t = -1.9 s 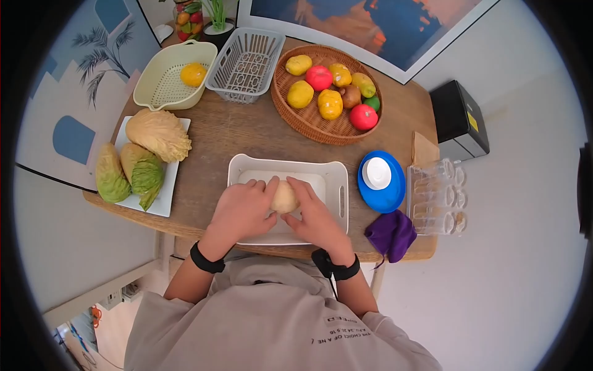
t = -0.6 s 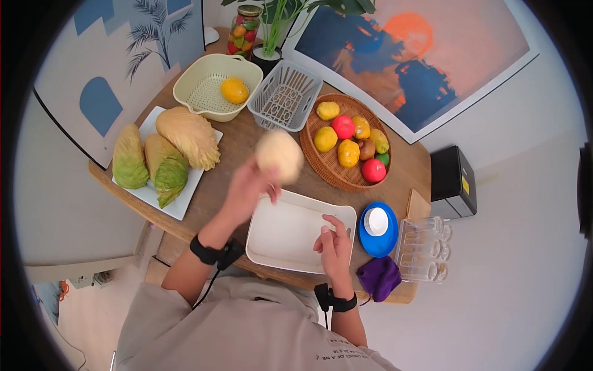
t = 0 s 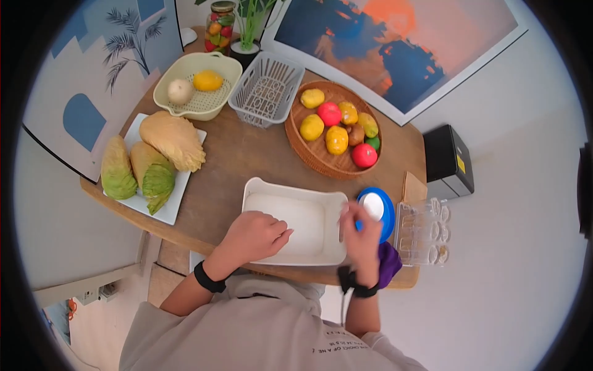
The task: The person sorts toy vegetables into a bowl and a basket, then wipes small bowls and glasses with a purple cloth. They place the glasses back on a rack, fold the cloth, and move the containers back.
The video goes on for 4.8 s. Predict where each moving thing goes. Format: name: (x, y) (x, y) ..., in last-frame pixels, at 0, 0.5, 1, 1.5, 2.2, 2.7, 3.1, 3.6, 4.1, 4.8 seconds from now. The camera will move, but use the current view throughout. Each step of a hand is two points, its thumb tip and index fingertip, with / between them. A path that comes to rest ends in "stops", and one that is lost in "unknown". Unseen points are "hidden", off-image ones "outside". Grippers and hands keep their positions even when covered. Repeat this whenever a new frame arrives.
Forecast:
red toy tomato: (364, 156) (365, 151) (297, 228) (292, 229) (293, 232) (295, 223) (297, 230) (293, 224) (278, 204) (207, 100)
left hand: (291, 231)/(274, 233) (289, 229)/(271, 238) (293, 248)/(288, 211) (286, 245)/(287, 212) (291, 235)/(292, 203) (290, 240)/(296, 206) (285, 248)/(301, 214) (286, 246)/(301, 203) (292, 223)/(281, 177) (275, 203)/(273, 202)
right hand: (341, 212)/(344, 205) (357, 162)/(373, 148) (296, 231)/(310, 209) (287, 234)/(301, 210) (297, 228)/(301, 213) (300, 224)/(303, 215) (300, 227)/(302, 216) (302, 225)/(297, 224) (298, 232)/(292, 235) (300, 238)/(299, 236)

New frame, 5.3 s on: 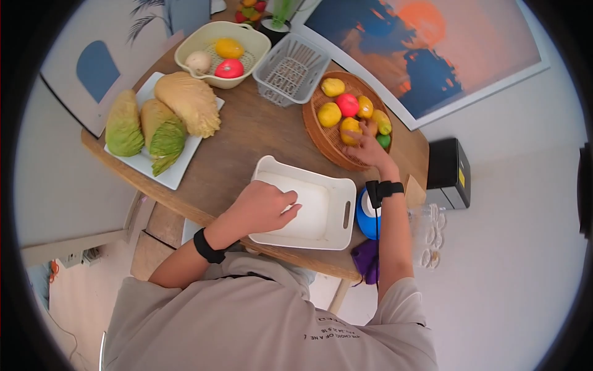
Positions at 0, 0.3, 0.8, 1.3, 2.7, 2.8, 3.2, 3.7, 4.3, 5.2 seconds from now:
yellow toy bell pepper: (349, 131) (356, 129) (300, 214) (299, 209) (213, 42) stops
yellow toy lemon: (329, 115) (329, 115) (329, 115) (329, 115) (329, 115) (329, 115) (329, 115) (344, 121) (302, 204) (305, 205)
left hand: (295, 207)/(286, 207) (294, 208)/(282, 206) (288, 222)/(307, 186) (290, 220)/(309, 185) (303, 194)/(297, 192) (299, 202)/(292, 197) (300, 199)/(291, 193) (298, 203)/(290, 191) (288, 216)/(300, 185) (288, 208)/(302, 182)
right hand: (348, 151)/(347, 134) (357, 146)/(349, 133) (300, 229)/(303, 200) (301, 222)/(319, 192) (306, 222)/(306, 213) (309, 223)/(310, 212) (339, 134)/(336, 108) (350, 143)/(336, 125) (302, 214)/(302, 193) (298, 220)/(311, 192)

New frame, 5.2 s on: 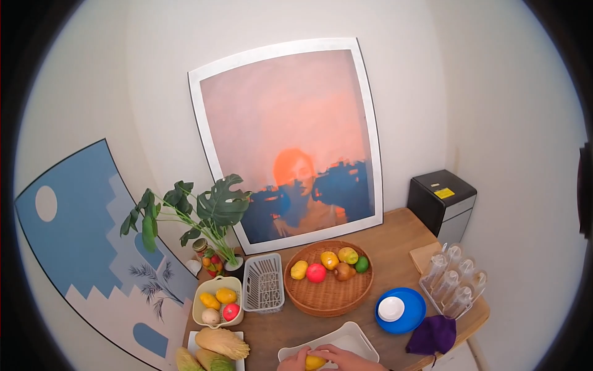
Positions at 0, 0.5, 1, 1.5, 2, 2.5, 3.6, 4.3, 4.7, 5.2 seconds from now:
yellow toy lemon: (315, 361) (314, 355) (317, 357) (315, 357) (223, 315) (232, 301) stops
red toy tomato: (316, 273) (316, 273) (316, 273) (316, 273) (316, 273) (316, 273) (320, 339) (328, 355) (326, 354) (321, 364)
left hand: (313, 367)/(308, 349) (312, 366)/(305, 341) (318, 366)/(307, 342) (320, 365)/(308, 345) (212, 315)/(230, 310) (253, 331)/(257, 325) (318, 363)/(297, 339) (318, 365)/(312, 355) (317, 363)/(311, 355) (308, 362)/(307, 358)
right hand: (320, 370)/(312, 352) (320, 365)/(316, 343) (321, 368)/(321, 345) (326, 354)/(335, 359) (322, 358)/(330, 362) (322, 363)/(329, 364) (321, 351)/(309, 327) (328, 364)/(333, 345) (332, 366)/(332, 345) (334, 370)/(313, 356)

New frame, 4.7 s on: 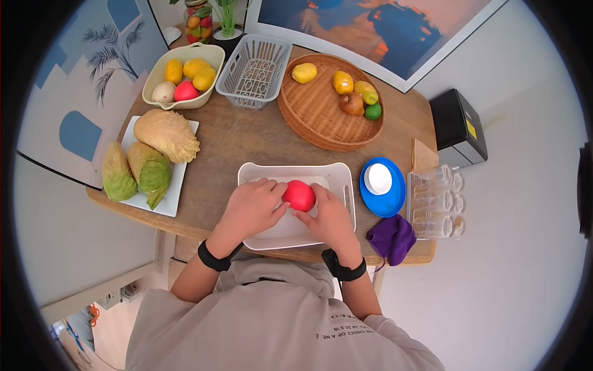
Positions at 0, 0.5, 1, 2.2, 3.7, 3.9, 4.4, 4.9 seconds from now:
red toy tomato: (298, 196) (291, 208) (288, 208) hidden (160, 70) stops
brown toy onion: (351, 104) (351, 104) (351, 104) (351, 104) (349, 105) (347, 104) (294, 209) (269, 221)
left hand: (286, 206)/(283, 190) (278, 199)/(280, 194) (275, 191)/(274, 190) (268, 234)/(268, 213) (284, 200)/(274, 198) (283, 201)/(275, 192) (277, 202)/(283, 180) (259, 193)/(271, 172)
right hand: (299, 216)/(311, 187) (299, 224)/(285, 191) (288, 219)/(286, 194) (308, 210)/(313, 205) (350, 115)/(348, 92) (342, 118)/(350, 91) (313, 223)/(305, 198) (275, 238)/(265, 222)

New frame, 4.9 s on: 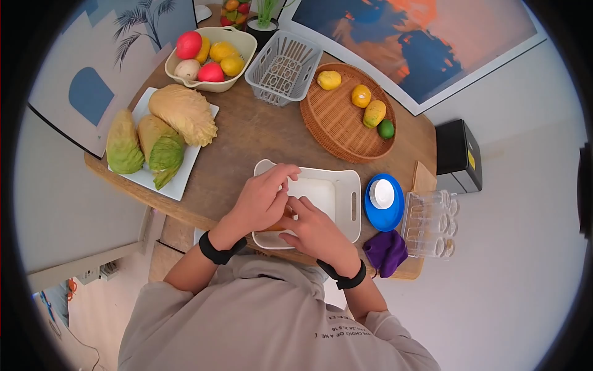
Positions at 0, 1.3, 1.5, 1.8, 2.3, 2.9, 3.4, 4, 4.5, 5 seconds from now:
brown toy onion: (281, 220) (306, 221) (304, 222) (313, 211) (309, 188) (304, 195) (259, 116) (214, 48) stops
left hand: (279, 191)/(296, 172) (288, 190)/(292, 185) (289, 189)/(293, 186) (289, 191)/(293, 186) (289, 191)/(294, 186) (288, 218)/(303, 184) (278, 118)/(277, 112) (301, 200)/(294, 193) (301, 196)/(288, 191) (301, 196)/(289, 190)
right hand: (287, 237)/(280, 220) (325, 225)/(318, 214) (322, 230)/(313, 220) (328, 219)/(316, 206) (330, 210)/(339, 202) (312, 220)/(318, 207) (323, 217)/(325, 210) (344, 208)/(346, 201) (378, 137)/(385, 116) (377, 144)/(376, 123)

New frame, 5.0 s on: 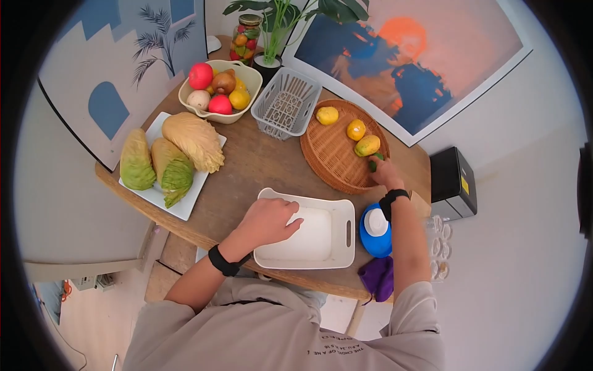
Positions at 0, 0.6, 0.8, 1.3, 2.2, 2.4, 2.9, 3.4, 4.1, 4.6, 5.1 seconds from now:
green toy lime: (375, 163) (303, 234) (299, 234) (296, 235) (267, 139) (234, 102) stops
yellow-green toy papaya: (367, 146) (367, 146) (367, 146) (367, 146) (367, 146) (367, 146) (367, 146) (368, 145) (315, 241) (305, 233) (305, 237)
left hand: (299, 221)/(288, 216) (297, 241)/(300, 210) (290, 243)/(291, 221) (284, 241)/(288, 223) (271, 145)/(275, 147) (234, 105)/(247, 111) (302, 228)/(295, 224) (301, 224)/(293, 223) (300, 250)/(308, 218) (289, 247)/(299, 219) (288, 249)/(300, 219)
right hand: (372, 175)/(371, 156) (306, 242)/(308, 224) (308, 237)/(312, 223) (304, 238)/(310, 224) (319, 235)/(326, 220) (313, 236)/(318, 222) (367, 200)/(368, 196) (357, 155)/(365, 137) (313, 264)/(313, 232) (302, 244)/(313, 227) (306, 246)/(317, 232)

